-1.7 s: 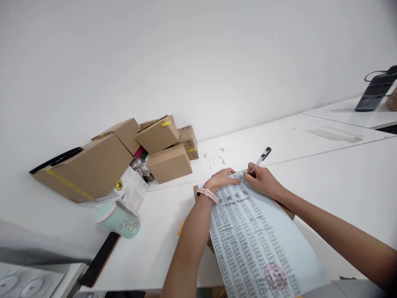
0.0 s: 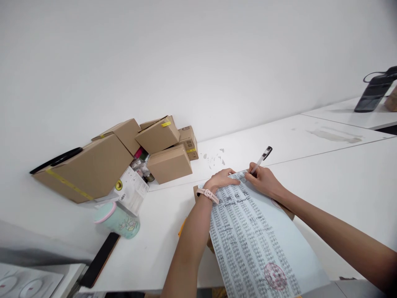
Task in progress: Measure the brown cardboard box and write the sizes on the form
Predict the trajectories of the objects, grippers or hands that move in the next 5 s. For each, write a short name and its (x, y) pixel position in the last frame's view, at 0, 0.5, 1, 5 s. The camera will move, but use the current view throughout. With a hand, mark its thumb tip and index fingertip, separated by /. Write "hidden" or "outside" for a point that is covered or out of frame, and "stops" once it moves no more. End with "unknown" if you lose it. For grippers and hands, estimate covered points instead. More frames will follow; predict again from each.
light blue printed form: (257, 240) (257, 240) (257, 240) (340, 223)
black and white pen: (261, 161) (262, 160) (261, 161) (352, 235)
right hand: (246, 175)/(252, 177) (247, 174)/(252, 176) (247, 175)/(252, 176) (313, 291)/(313, 283)

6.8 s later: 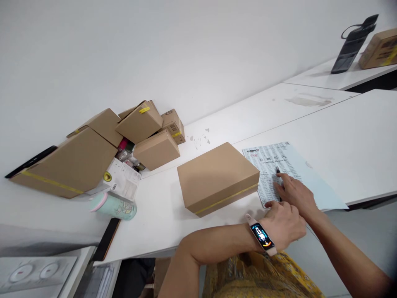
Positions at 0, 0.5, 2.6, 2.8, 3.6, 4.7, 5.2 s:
light blue printed form: (289, 174) (289, 174) hidden (237, 182) (271, 171) stops
black and white pen: (279, 175) (279, 175) hidden (280, 163) hidden (265, 183) (265, 183)
yellow tape measure: hidden hidden (233, 246) (177, 224) (211, 204) (164, 192) (159, 195)
left hand: (290, 220)/(293, 218) (289, 220)/(291, 218) (237, 270)/(237, 227) (187, 236)/(175, 201) (220, 223)/(210, 187) (161, 186)/(170, 184) (153, 189)/(160, 192)

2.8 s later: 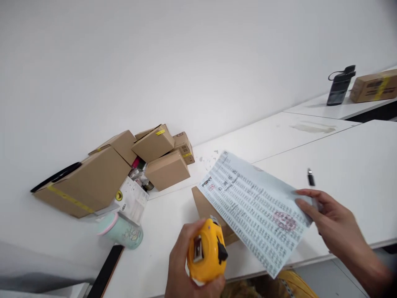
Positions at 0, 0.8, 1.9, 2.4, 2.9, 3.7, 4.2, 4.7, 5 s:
light blue printed form: (257, 207) (293, 196) stops
black and white pen: (313, 187) hidden (294, 208) stops
yellow tape measure: (207, 252) (239, 230) (187, 213) (176, 217) (178, 205) (177, 202) (176, 203) (175, 203) (207, 280)
left hand: (219, 268)/(204, 224) (253, 255)/(236, 210) (186, 207)/(191, 206) (172, 210)/(176, 214) (175, 200)/(178, 202) (172, 196)/(178, 192) (170, 197)/(176, 194) (168, 197)/(174, 193) outside/(214, 246)

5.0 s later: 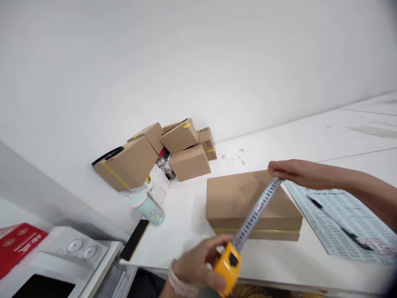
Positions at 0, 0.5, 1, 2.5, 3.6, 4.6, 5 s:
brown cardboard box with yellow tape: (251, 204) (251, 204) (251, 204) (253, 201) (250, 199) (235, 195) (235, 195)
yellow tape measure: (227, 268) (278, 259) (276, 248) (248, 259) (285, 279) outside (304, 297)
left hand: (224, 287)/(235, 241) (269, 249)/(281, 246) (270, 238)/(278, 236) (247, 264)/(241, 227) outside/(279, 253) outside/(278, 273) outside/(287, 258)
right hand: (272, 175)/(282, 179) (245, 168)/(251, 174) (246, 173)/(247, 176) (271, 170)/(264, 166) (268, 175)/(247, 170) (352, 206)/(321, 193) (332, 257)/(316, 251)

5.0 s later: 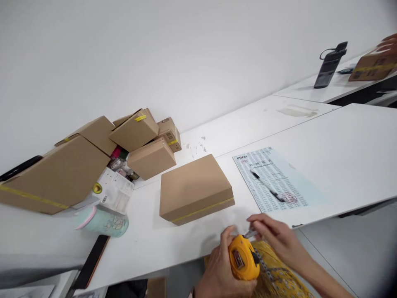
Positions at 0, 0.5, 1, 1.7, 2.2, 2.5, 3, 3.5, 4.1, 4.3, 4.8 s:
light blue printed form: (273, 179) (273, 179) (273, 179) (291, 211) (281, 211) stops
black and white pen: (267, 186) (261, 182) (319, 183) (284, 165) (292, 158) (290, 160) (285, 161) stops
yellow tape measure: (243, 257) (202, 234) (198, 228) stops
left hand: (252, 289)/(234, 230) (203, 243)/(199, 220) (239, 235)/(244, 223) (304, 235)/(278, 202) (294, 203)/(275, 184) stops
right hand: (258, 221)/(250, 218) (263, 188)/(265, 186) (320, 185)/(309, 177) (272, 163)/(266, 166) (268, 165)/(271, 172) (267, 167)/(274, 173) stops

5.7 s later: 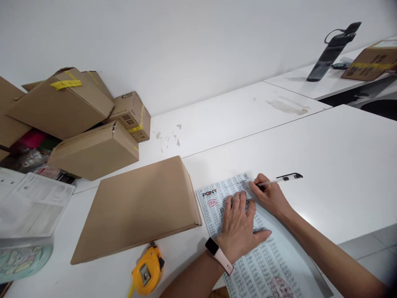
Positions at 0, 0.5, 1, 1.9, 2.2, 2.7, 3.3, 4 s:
light blue printed form: (259, 243) (259, 243) (259, 243) (259, 243) (259, 243) (258, 250) (254, 293) (254, 293)
black and white pen: (276, 180) (277, 179) (277, 179) (277, 179) (278, 179) (265, 195) (252, 227) (245, 266)
yellow tape measure: (148, 270) (148, 270) (148, 270) (148, 270) (148, 270) (148, 270) (147, 275) outside
right hand: (248, 182)/(257, 189) (249, 182)/(257, 189) (248, 182)/(258, 189) (249, 181)/(258, 189) (249, 181)/(259, 190) (258, 187)/(248, 179) (255, 254)/(242, 231) (178, 251)/(190, 257)

